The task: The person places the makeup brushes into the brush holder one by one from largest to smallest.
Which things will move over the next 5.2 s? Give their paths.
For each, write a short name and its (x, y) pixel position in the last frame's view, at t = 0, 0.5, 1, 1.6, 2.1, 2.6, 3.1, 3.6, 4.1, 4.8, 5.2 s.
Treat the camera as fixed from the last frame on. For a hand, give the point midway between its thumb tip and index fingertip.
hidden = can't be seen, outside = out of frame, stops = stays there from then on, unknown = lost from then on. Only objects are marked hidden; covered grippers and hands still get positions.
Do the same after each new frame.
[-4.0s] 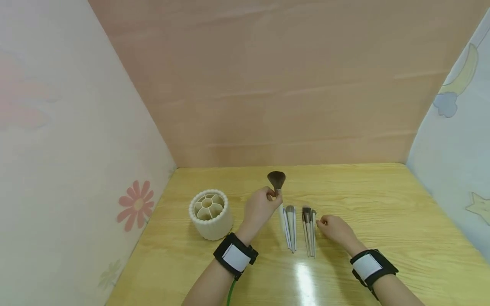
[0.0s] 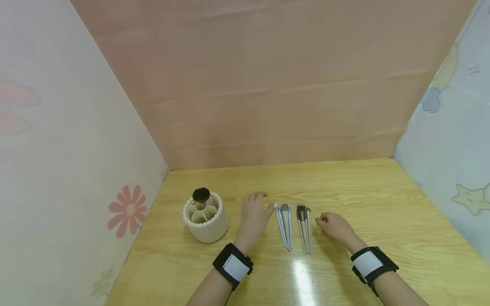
pale blue brush with gray bristles: (287, 226) (287, 226) (287, 227) (289, 227) (289, 225) (287, 214) (251, 194) (189, 196) (177, 195) (189, 200) (193, 200)
left hand: (274, 202) (287, 216) (291, 221) (293, 224) (294, 221) (291, 207) (253, 188) (186, 188) (173, 194) (190, 202) (195, 205)

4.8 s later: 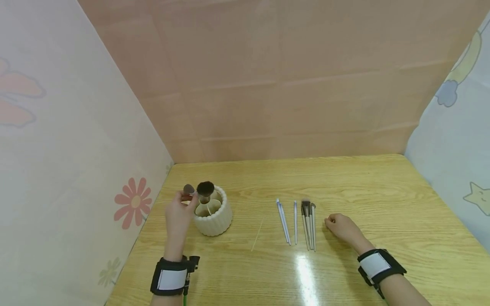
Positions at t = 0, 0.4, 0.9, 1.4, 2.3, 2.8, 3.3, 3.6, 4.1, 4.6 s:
medium brown flat-top brush: (306, 221) (306, 221) (306, 221) (306, 221) (306, 221) (308, 222) (307, 222) (304, 218) (292, 202) (263, 187)
left hand: (194, 196) (199, 199) (200, 196) (267, 204) (312, 218) (314, 220) (312, 221) (311, 215) (295, 196) (266, 184)
right hand: (334, 227) (335, 228) (340, 225) (351, 220) (350, 224) (352, 228) (349, 230) (347, 229) (343, 229) (340, 227)

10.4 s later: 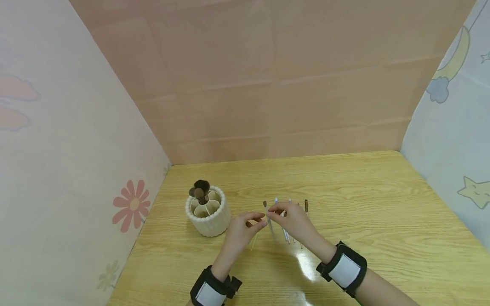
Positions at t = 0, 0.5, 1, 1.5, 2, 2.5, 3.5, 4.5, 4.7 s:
small gray angled brush: (269, 219) (263, 220) (248, 217) (191, 205) (173, 202) (185, 205) (190, 207) (188, 200) (188, 200)
left hand: (269, 221) (269, 224) (253, 218) (196, 208) (175, 203) (189, 208) (191, 210) (236, 213) (242, 215)
right hand: (271, 217) (265, 218) (271, 215) (281, 213) (286, 215) (287, 217) (289, 217) (312, 210) (311, 213)

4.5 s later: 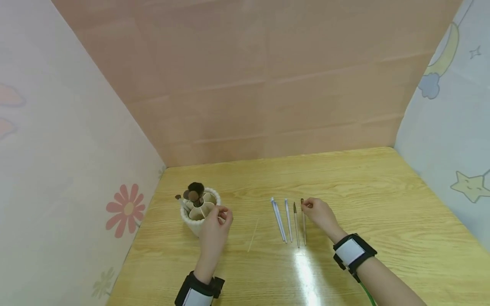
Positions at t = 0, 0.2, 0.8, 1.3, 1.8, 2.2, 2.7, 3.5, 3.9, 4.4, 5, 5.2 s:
slim brown flat-tip brush: (304, 222) (304, 222) (301, 222) (310, 224) (310, 217) (287, 215) (259, 220) (249, 226) (226, 211) (184, 198) (187, 207) (190, 209)
left hand: (232, 214) (237, 217) (239, 220) (240, 221) (241, 221) (248, 221) (259, 223) (255, 223) (231, 210) (186, 199) (190, 211) (193, 213)
right hand: (308, 209) (308, 212) (313, 213) (319, 214) (317, 202) (292, 203) (265, 214) (258, 219) (269, 216) (274, 216) stops

